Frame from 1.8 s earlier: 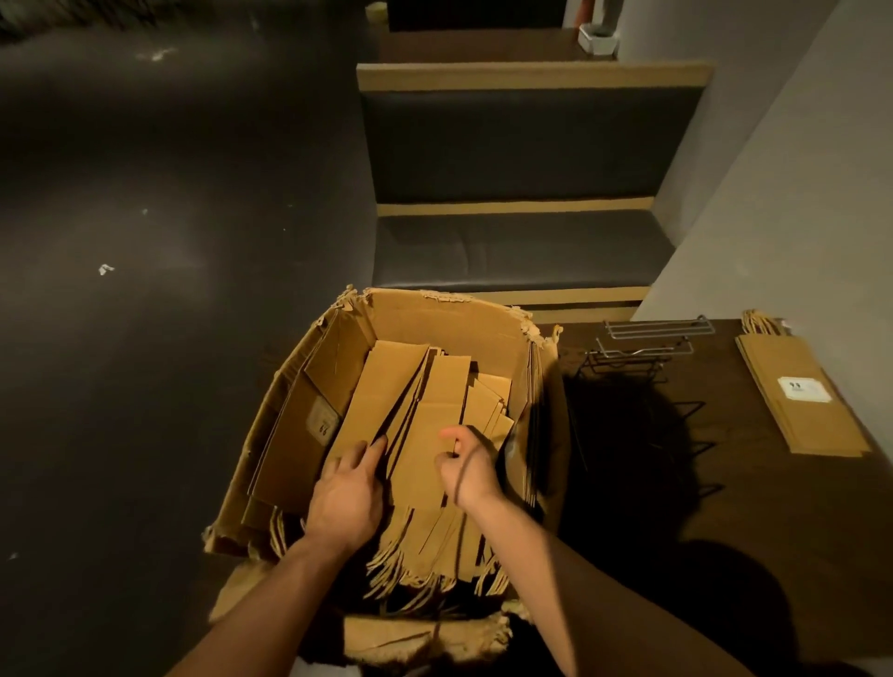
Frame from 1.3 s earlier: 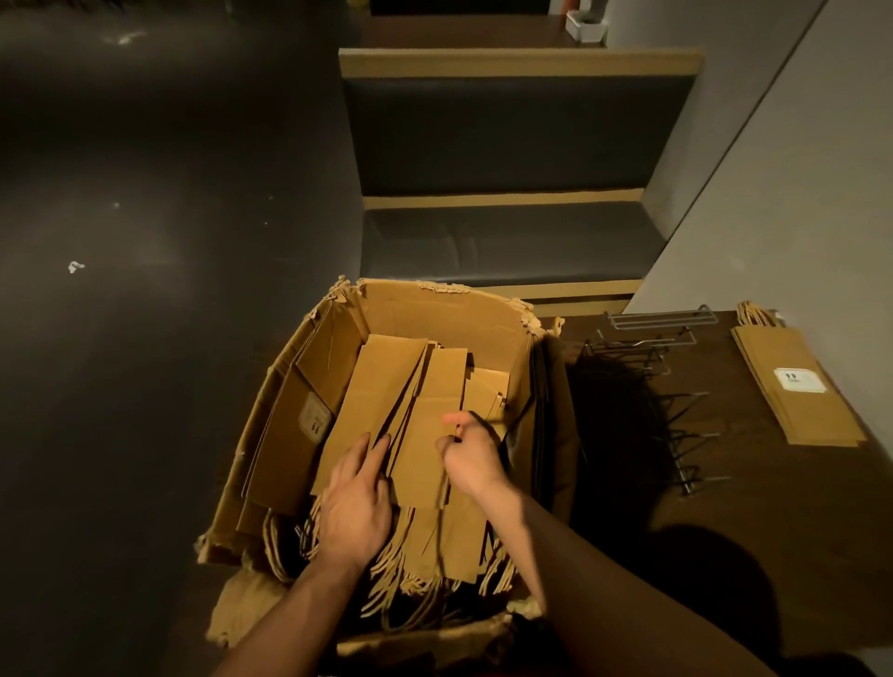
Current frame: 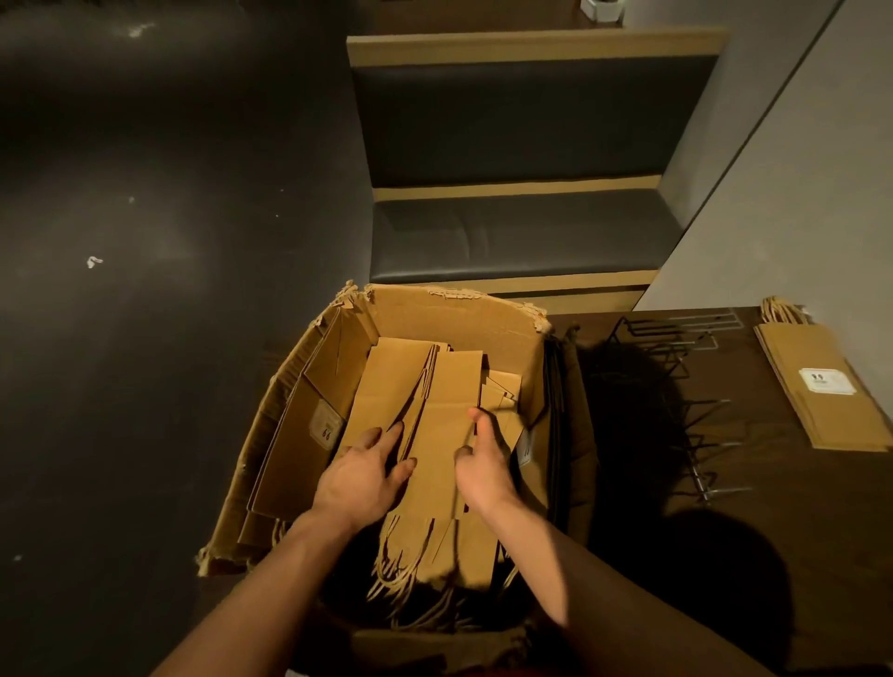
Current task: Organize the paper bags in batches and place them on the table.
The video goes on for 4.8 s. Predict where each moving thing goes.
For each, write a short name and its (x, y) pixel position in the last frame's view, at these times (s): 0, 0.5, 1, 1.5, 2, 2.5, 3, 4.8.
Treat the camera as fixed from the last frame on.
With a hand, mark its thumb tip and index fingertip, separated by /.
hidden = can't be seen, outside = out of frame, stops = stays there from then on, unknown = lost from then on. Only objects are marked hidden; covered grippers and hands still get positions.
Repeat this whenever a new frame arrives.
bunch of brown paper bags: (438, 438) (434, 432) (424, 443) (435, 462) (451, 458) (453, 460) (457, 462) (463, 464)
left hand: (412, 458)/(397, 416) (355, 447)/(379, 402) (391, 460)/(401, 432) (387, 465)/(403, 443) (391, 471)/(350, 443) (400, 485)/(338, 455) (403, 493)/(375, 485) (396, 426)/(403, 414)
right hand: (462, 448)/(468, 404) (469, 445)/(476, 413) (439, 431)/(468, 418) (466, 450)/(463, 440) (482, 459)/(487, 443) (490, 455)/(486, 443) (509, 439)/(490, 457) (499, 446)/(498, 434)

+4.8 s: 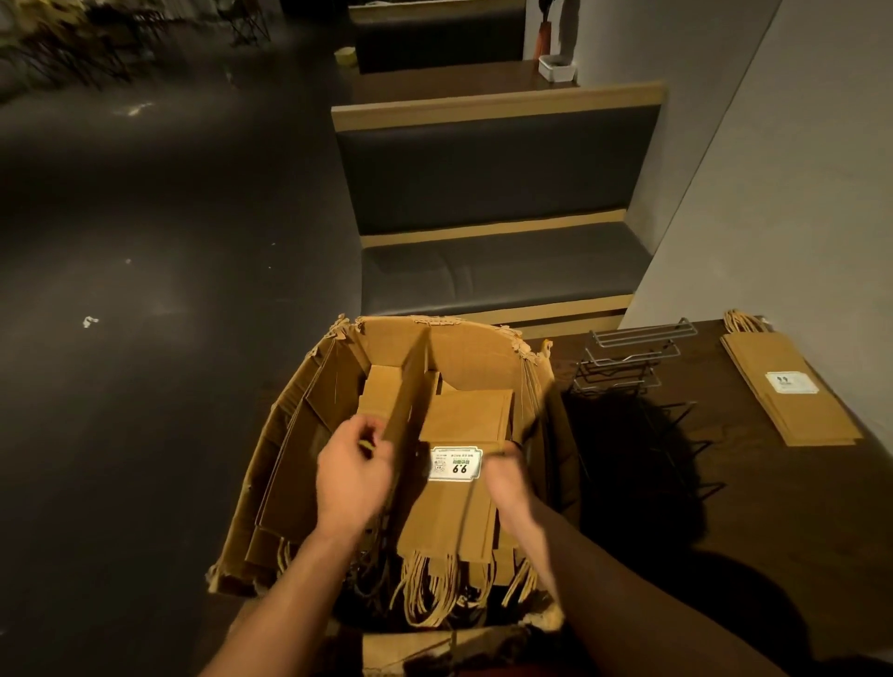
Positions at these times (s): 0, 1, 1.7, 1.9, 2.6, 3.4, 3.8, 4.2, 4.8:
bunch of brown paper bags: (453, 475) (446, 459) (483, 390) (494, 388) (722, 336) (854, 455) (829, 449) (829, 438) (833, 451)
left hand: (389, 440)/(395, 428) (409, 442)/(411, 431) (463, 389)/(466, 370) (483, 382)/(480, 353) (706, 327)/(701, 287) (845, 463)/(829, 438) (816, 445)/(812, 421) (850, 454)/(820, 399) (800, 428)/(813, 425)
right hand: (487, 457)/(487, 448) (460, 441)/(494, 417) (522, 411)/(522, 386) (525, 392)/(522, 389) (721, 354)/(736, 323) (868, 473)/(855, 446) (836, 461)/(828, 445) (817, 434)/(824, 428) (858, 425)/(829, 431)

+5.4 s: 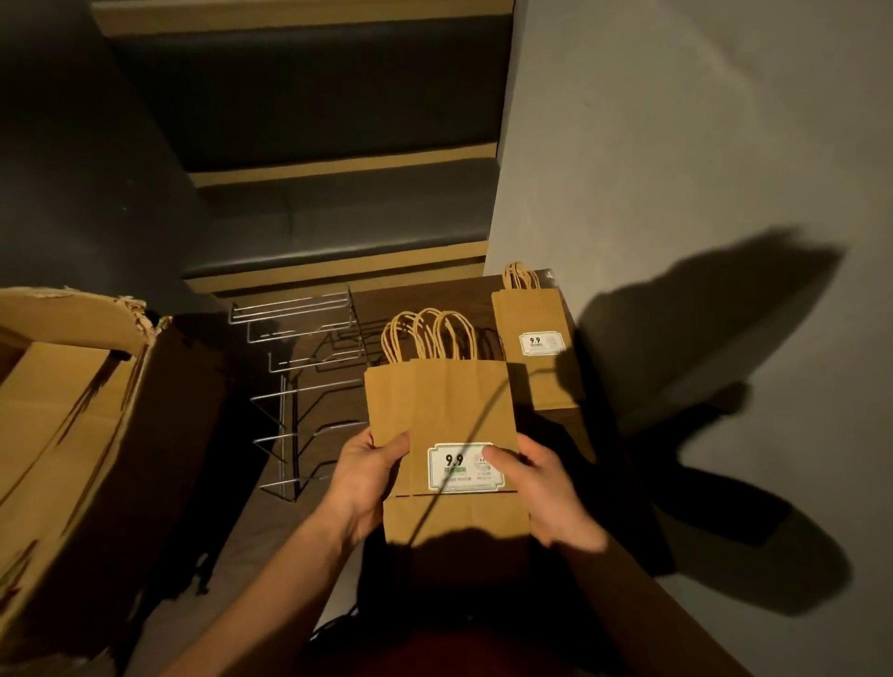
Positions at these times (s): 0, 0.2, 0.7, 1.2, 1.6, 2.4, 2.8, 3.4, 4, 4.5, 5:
bunch of brown paper bags: (451, 472) (448, 469) (469, 474) (498, 442) (490, 433) (465, 431) (471, 419) (525, 357) (542, 338) (541, 343) (535, 346)
left hand: (420, 436)/(422, 424) (396, 428)/(419, 429) (403, 422)/(419, 423) (442, 397)/(445, 389) (414, 382)/(438, 385) (436, 436)/(443, 421) (444, 425)/(451, 416) (512, 393)/(501, 345) (536, 379)/(537, 368) (527, 405)/(514, 382) (502, 421)/(473, 392)
right hand: (486, 453)/(483, 439) (480, 455)/(479, 447) (530, 453)/(522, 442) (560, 413)/(550, 406) (560, 405)/(551, 397) (485, 418)/(489, 407) (492, 414)/(495, 402) (558, 389)/(559, 358) (569, 378)/(568, 365) (550, 386)/(569, 373) (536, 417)/(541, 393)

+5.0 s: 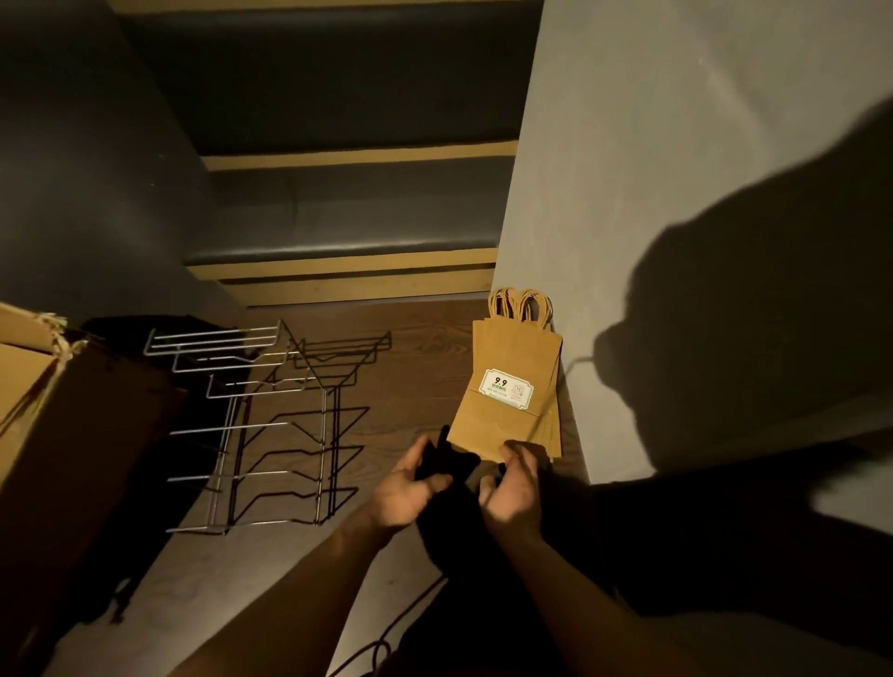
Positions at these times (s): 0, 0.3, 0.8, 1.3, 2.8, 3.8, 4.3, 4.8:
left hand: (447, 483)/(425, 441) (425, 450)/(400, 403) (172, 364)/(159, 322) outside outside outside outside outside
right hand: (489, 480)/(502, 450) (430, 456)/(419, 418) (208, 359)/(203, 322) outside outside/(33, 438) outside outside/(0, 470) outside

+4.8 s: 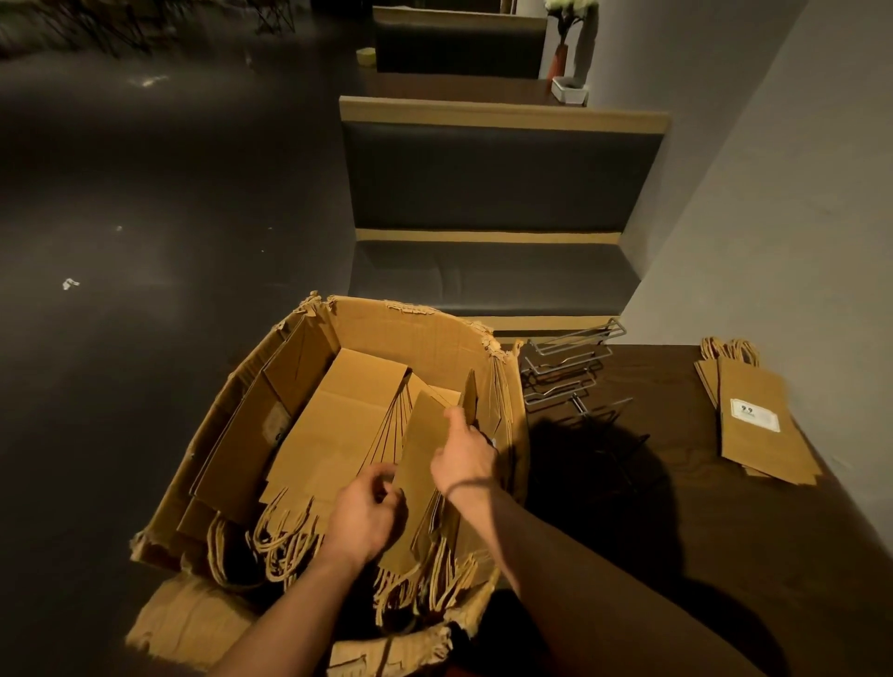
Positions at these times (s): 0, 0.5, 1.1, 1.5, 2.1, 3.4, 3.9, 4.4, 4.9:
bunch of brown paper bags: (430, 468) (450, 448) (448, 437) (406, 411) (390, 435) (425, 372) (593, 374) (735, 450) (771, 455)
left hand: (397, 486)/(398, 460) (382, 462)/(388, 446) (335, 461)/(344, 442) (345, 413)/(358, 399) (335, 445)/(347, 403) (403, 393)/(398, 369) (629, 382)/(579, 320) (721, 444)/(715, 415) (733, 431)/(742, 434)
right hand: (437, 447)/(442, 416) (433, 439)/(441, 434) (436, 411)/(427, 376) (444, 380)/(426, 379) (437, 410)/(428, 401) (454, 371)/(451, 350) (607, 352)/(601, 328) (740, 421)/(758, 388) (808, 423)/(810, 432)

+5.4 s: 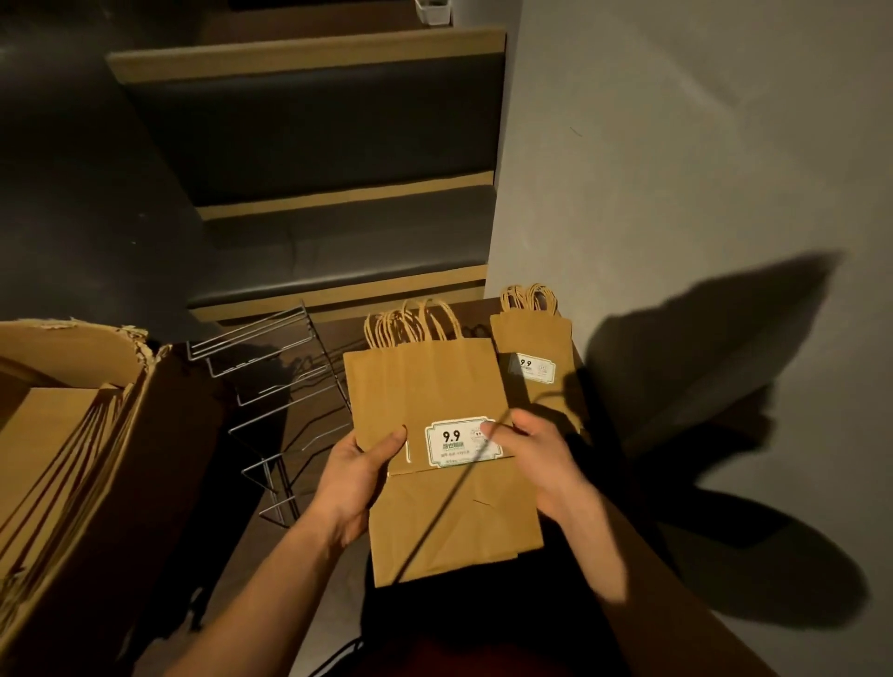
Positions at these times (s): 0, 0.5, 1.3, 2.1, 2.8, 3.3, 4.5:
bunch of brown paper bags: (444, 455) (453, 451) (449, 458) (434, 467) (456, 454) (461, 466) (506, 439)
left hand: (406, 435)/(409, 423) (381, 433)/(396, 431) (364, 436)/(380, 439) (347, 443)/(373, 445) (417, 450)/(422, 447) (442, 484)/(437, 452) (489, 454)/(475, 404)
right hand: (481, 428)/(482, 436) (516, 405)/(512, 409) (525, 418)/(518, 415) (487, 435)/(478, 435) (483, 431)/(478, 418) (476, 468)/(480, 437) (517, 453)/(525, 419)

